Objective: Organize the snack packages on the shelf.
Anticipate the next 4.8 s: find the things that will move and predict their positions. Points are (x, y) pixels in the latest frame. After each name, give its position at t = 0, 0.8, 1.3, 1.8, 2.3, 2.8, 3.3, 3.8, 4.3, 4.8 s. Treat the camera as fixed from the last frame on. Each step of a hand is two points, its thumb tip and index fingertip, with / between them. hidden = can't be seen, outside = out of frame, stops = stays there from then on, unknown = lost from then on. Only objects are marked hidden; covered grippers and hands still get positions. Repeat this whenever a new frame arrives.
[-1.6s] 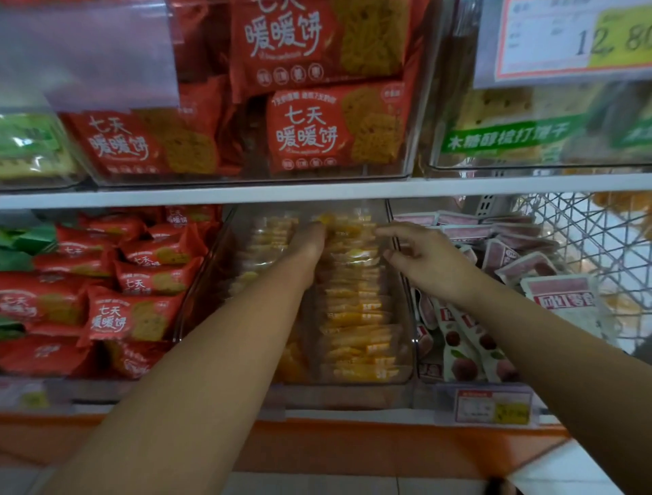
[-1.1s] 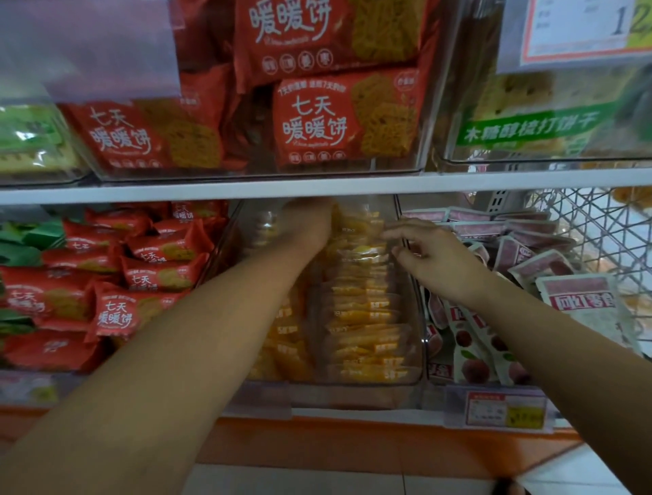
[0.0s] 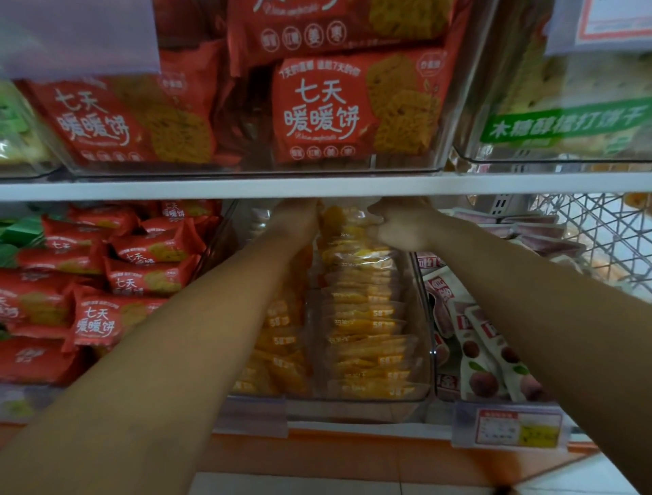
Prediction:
left hand: (314, 207)/(319, 216) (338, 207)/(341, 216) (346, 219)/(345, 215) (362, 200)/(362, 211) (315, 245)/(319, 236) (326, 245)/(318, 237) (336, 255)/(343, 249) (331, 230)/(338, 236) (361, 243)/(362, 243) (348, 240)/(311, 215)
right hand: (361, 224)/(367, 218) (365, 224)/(356, 231) (389, 236)/(383, 200) (398, 237)/(385, 206) (397, 233)/(388, 214) (397, 235)/(386, 212) (398, 236)/(384, 219) (396, 239)/(380, 222) (398, 240)/(376, 232) (397, 241)/(380, 230)

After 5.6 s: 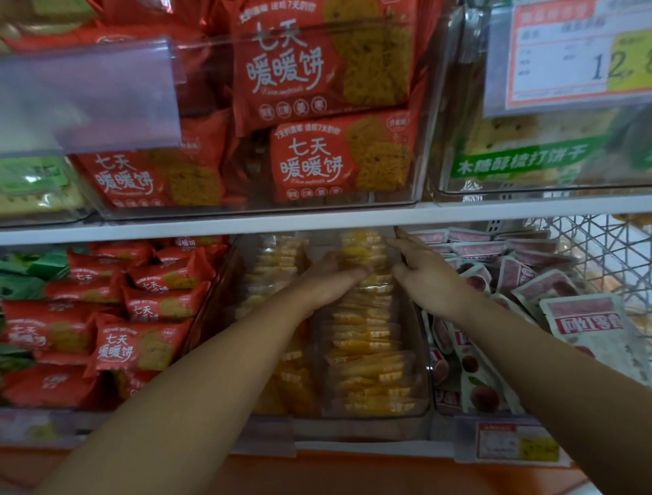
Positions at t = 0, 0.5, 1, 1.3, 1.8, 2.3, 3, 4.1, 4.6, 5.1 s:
row of yellow snack packets: (365, 322) (365, 324) (364, 321) (369, 321) (354, 291) stops
row of yellow snack packets: (265, 288) (265, 288) (265, 288) (265, 288) (265, 288) (255, 326) (258, 328) (259, 327) (261, 321) (255, 321)
left hand: (374, 264)/(356, 252) (364, 242)/(353, 252) (348, 271)/(361, 292) (357, 268)/(359, 283) (226, 326)/(244, 305) (229, 379)/(239, 352) (230, 388)/(237, 346) (239, 390)/(241, 333) (235, 390)/(239, 340) (242, 395)/(241, 353)
right hand: (391, 259)/(383, 229) (388, 261)/(371, 263) (387, 328)/(374, 287) (383, 337)/(369, 294) (302, 363)/(287, 345) (247, 342)/(247, 340) (278, 366)/(270, 363) (259, 312)/(250, 316) (280, 347)/(274, 348) (250, 336)/(243, 343)

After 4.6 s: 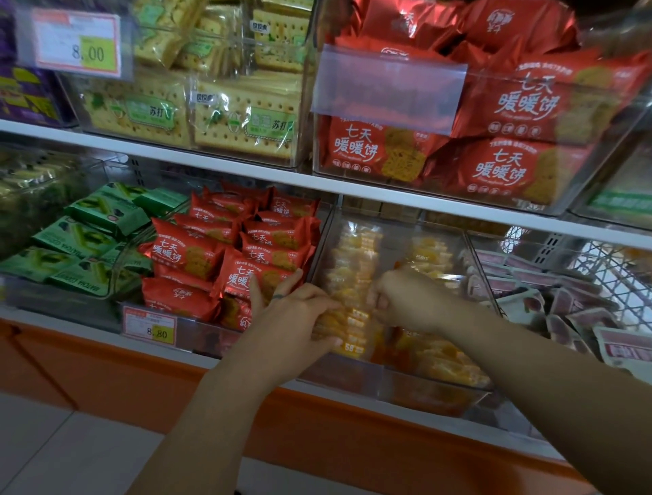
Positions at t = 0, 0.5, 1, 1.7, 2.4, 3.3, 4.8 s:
left hand: (345, 332)/(348, 295) (348, 338)/(347, 307) (358, 343)/(347, 303) (356, 339)/(346, 289) (357, 343)/(346, 287) (354, 343)/(349, 274) (347, 308)/(324, 250)
right hand: (371, 312)/(365, 311) (346, 297)/(340, 301) (373, 307)/(370, 300) (344, 292)/(341, 310) (362, 261)/(359, 265) (348, 262)/(340, 274) (349, 241)/(336, 256)

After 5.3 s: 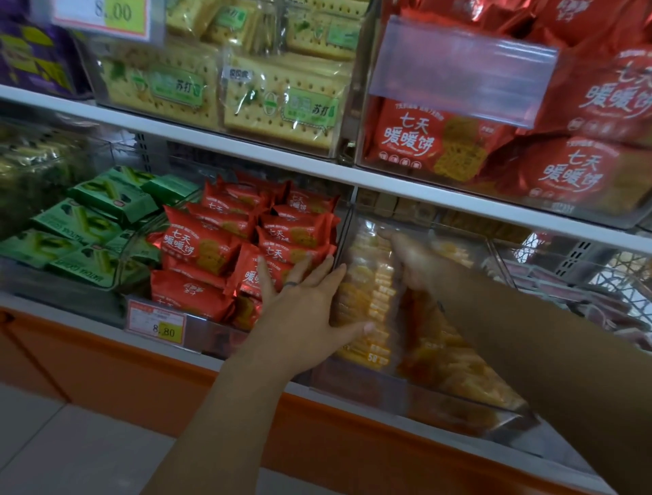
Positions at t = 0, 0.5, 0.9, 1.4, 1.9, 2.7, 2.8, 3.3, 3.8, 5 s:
row of yellow snack packets: (443, 337) (443, 337) (443, 337) (486, 327) (484, 324) (482, 321) (483, 319) (481, 323) (476, 325) (452, 323)
row of yellow snack packets: (369, 296) (373, 297) (372, 280) stops
left hand: (374, 317)/(347, 252) (376, 317)/(349, 252) (447, 317)/(447, 271) (434, 335)/(436, 332) (461, 325)/(451, 333) (489, 346)/(474, 354) (487, 342)/(484, 330) (481, 315)/(433, 282) (481, 287)/(430, 263) (483, 296)/(453, 247)
right hand: (370, 225)/(373, 242) (354, 238)/(361, 245) (475, 305)/(459, 279) (525, 384)/(503, 365) (507, 416)/(498, 376) (502, 407)/(490, 371) (504, 407)/(490, 365) (510, 399)/(522, 309) (537, 338)/(536, 284) (514, 310)/(511, 277)

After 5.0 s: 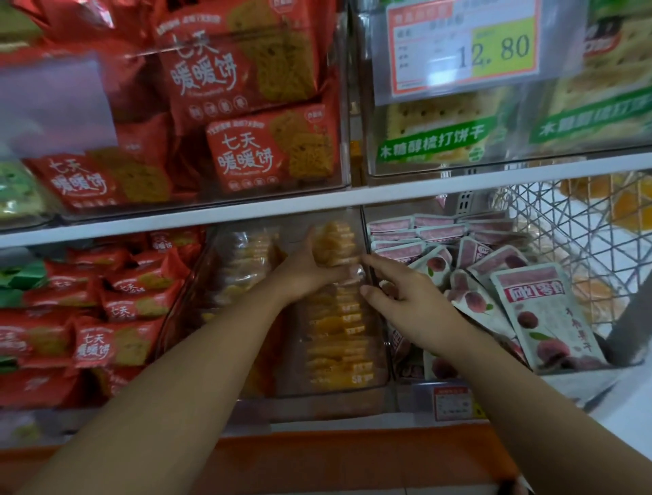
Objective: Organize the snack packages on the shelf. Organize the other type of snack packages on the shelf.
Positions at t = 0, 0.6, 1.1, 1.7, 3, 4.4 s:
stack of pink-and-white dried fruit pouches: (545, 316) (545, 316) (545, 316) (545, 316) (535, 314) (569, 314)
left hand: (352, 271)/(321, 230) (359, 264)/(315, 222) (361, 264)/(330, 223) (333, 351)/(313, 299) (514, 296)/(464, 250) (507, 329)/(510, 302)
right hand: (360, 281)/(358, 246) (363, 282)/(357, 247) (362, 282)/(357, 247) (361, 382)/(350, 343) (539, 346)/(545, 285) (565, 329)/(561, 314)

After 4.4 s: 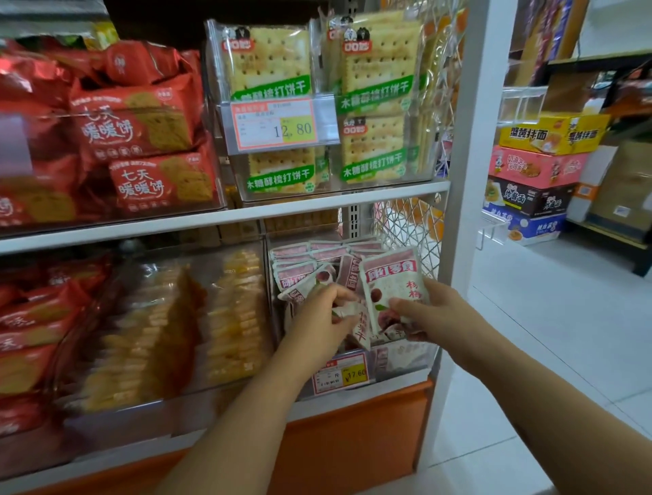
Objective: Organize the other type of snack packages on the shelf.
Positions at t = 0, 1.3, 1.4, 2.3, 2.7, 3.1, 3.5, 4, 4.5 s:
stack of pink-and-white dried fruit pouches: (394, 293) (505, 267) (509, 270) (460, 304) (438, 331) (449, 315) (492, 289) (487, 292) (456, 286)
pink-and-white dried fruit pouch: hidden (393, 280) (395, 281) (374, 297) (400, 300) (409, 277) (465, 246) (462, 248) (434, 242)
left hand: (359, 310)/(360, 291) (362, 275)/(358, 261) (381, 270)/(366, 257) (366, 286)/(364, 272) (411, 283)/(403, 284) (374, 262)/(389, 262) (388, 277)/(396, 266) (398, 309)/(387, 316) (381, 307)/(381, 317)
right hand: (387, 301)/(388, 293) (479, 268)/(486, 252) (485, 269)/(490, 254) (445, 318)/(437, 295) (430, 348)/(415, 316) (438, 329)/(435, 306) (478, 299)/(481, 274) (475, 300)/(474, 274) (440, 299)/(444, 272)

